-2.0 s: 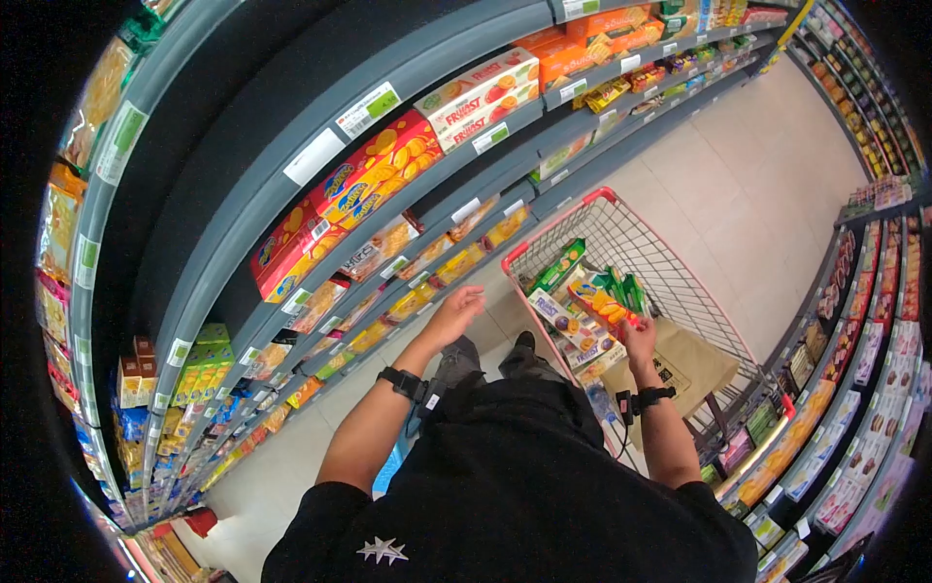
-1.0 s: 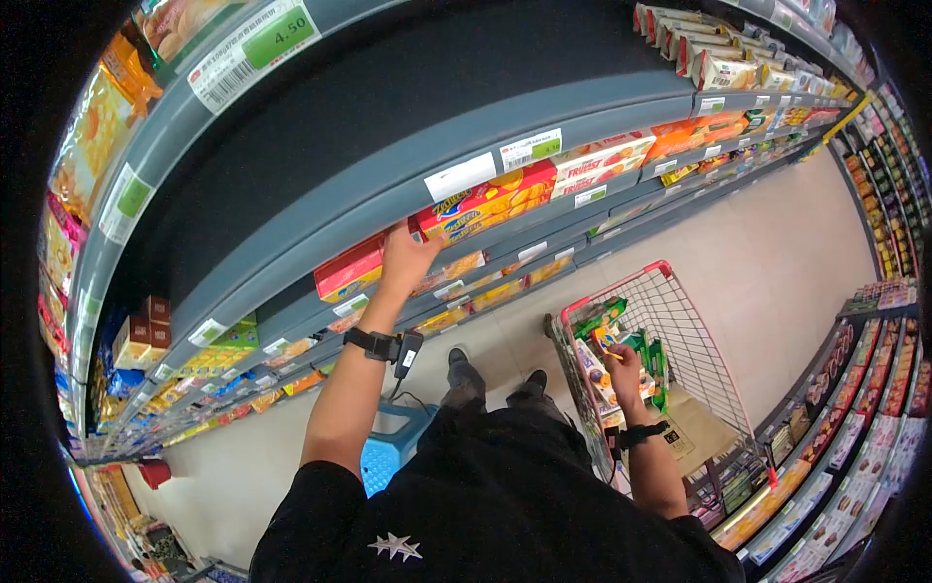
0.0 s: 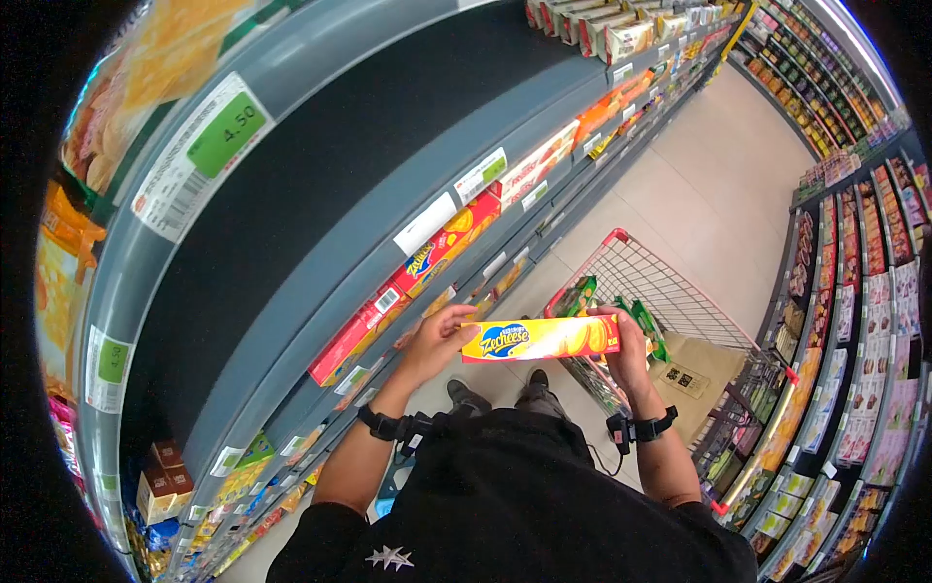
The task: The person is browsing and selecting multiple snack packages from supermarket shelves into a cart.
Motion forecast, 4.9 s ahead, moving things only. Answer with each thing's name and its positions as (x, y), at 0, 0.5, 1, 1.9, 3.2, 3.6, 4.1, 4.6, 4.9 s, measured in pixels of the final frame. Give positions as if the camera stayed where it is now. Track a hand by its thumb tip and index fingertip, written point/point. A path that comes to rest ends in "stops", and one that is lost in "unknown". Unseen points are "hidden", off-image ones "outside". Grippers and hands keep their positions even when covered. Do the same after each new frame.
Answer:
red and yellow Richeese box: (540, 338) (586, 349) (610, 353) (595, 334) (645, 341) (646, 335) (654, 331) stops
white Fruiast biscuit box: (537, 160) (537, 160) (537, 160) (537, 160) (537, 160) (537, 160) (540, 148) (606, 267) (601, 314)
left hand: (477, 330)/(476, 312) (555, 333)/(557, 328) (620, 341)/(618, 332) (591, 312)/(598, 305) (565, 321)/(560, 308) (544, 260)/(518, 235) (515, 183)/(484, 158) (562, 294)/(552, 255) (565, 343)/(555, 307)
right hand: (624, 313)/(600, 307) (646, 317)/(627, 321) (650, 317)/(637, 320) (648, 314)/(633, 315) (677, 349)/(684, 352) (677, 346)/(684, 347) (677, 353)/(677, 347) (672, 321)/(665, 313) (658, 315)/(651, 297)

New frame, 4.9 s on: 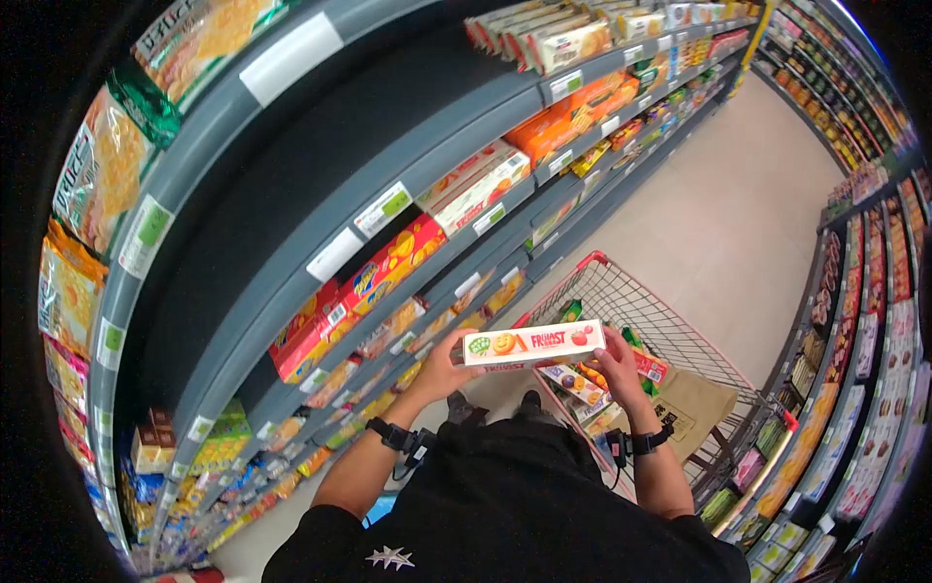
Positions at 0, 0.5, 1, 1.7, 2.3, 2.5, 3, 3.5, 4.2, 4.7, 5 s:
white Fruiast biscuit box: (533, 344) (497, 393) (440, 411) (414, 382) (520, 365) (595, 346) (627, 377) hidden hidden hidden hidden
left hand: (483, 370)/(478, 333) (456, 410)/(467, 386) (392, 420)/(414, 394) (371, 389)/(378, 368) (441, 379)/(446, 369) (474, 376)/(481, 367) (504, 374)/(509, 369) (376, 373)/(368, 358) (291, 383)/(273, 366) (288, 385)/(270, 369) (278, 394)/(258, 374)
right hand: (598, 350)/(597, 328) (540, 344)/(532, 355) (485, 356)/(479, 369) (476, 355)/(474, 356) (580, 349)/(578, 338) (633, 355)/(639, 351) (646, 402)/(653, 401) (603, 372)/(604, 366) (492, 377)/(489, 374) (482, 388)/(478, 384) (457, 387)/(454, 382)

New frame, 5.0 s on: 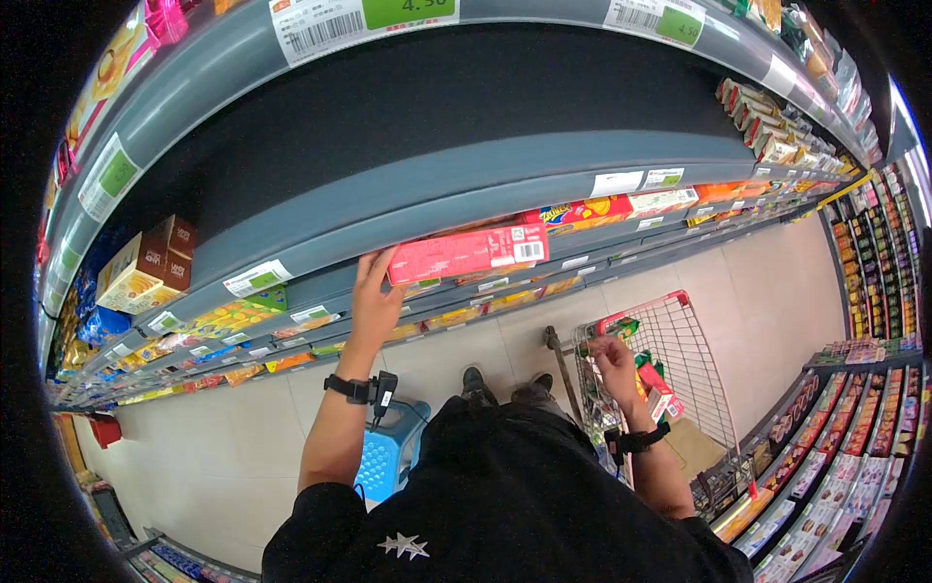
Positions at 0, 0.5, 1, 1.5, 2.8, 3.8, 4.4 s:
red and yellow Richeese box: (467, 254) (517, 360) (551, 350) (557, 371) (626, 389) (661, 396) (645, 415)
left hand: (407, 280)/(396, 244) (467, 356)/(472, 311) (492, 344)/(503, 329) (524, 369)/(541, 349) (653, 413)/(658, 378) (764, 410)/(758, 379) (694, 549)/(840, 459)
right hand: (596, 352)/(594, 346) (594, 364)/(576, 341) (613, 327)/(597, 317) (605, 332)/(583, 329) (677, 376)/(661, 358) (683, 421)/(685, 423) (656, 422)/(660, 418)

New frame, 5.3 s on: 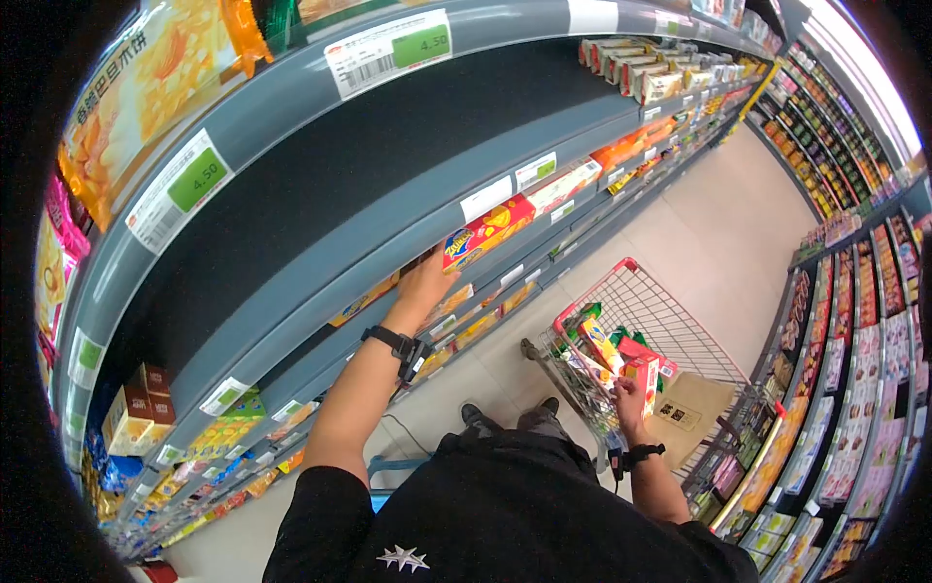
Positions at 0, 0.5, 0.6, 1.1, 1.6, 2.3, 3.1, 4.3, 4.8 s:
red and yellow Richeese box: (488, 232) (490, 268) (501, 306) (523, 379) (592, 364) (660, 382) (657, 378) (628, 373) (621, 363)
left hand: (458, 273)/(445, 231) (451, 296)/(437, 268) (458, 321)/(450, 296) (457, 343)/(482, 342) (555, 344)/(566, 341) (694, 358)/(688, 352) (697, 353)/(687, 347) (558, 206)/(544, 171) (552, 210)/(553, 185)
right hand: (616, 384)/(618, 379) (596, 365)/(597, 358) (589, 354)/(586, 343) (602, 369)/(584, 353) (649, 345)/(638, 337) (691, 340)/(673, 342) (688, 346)/(671, 351) (656, 388)/(660, 386) (652, 367)/(653, 364)

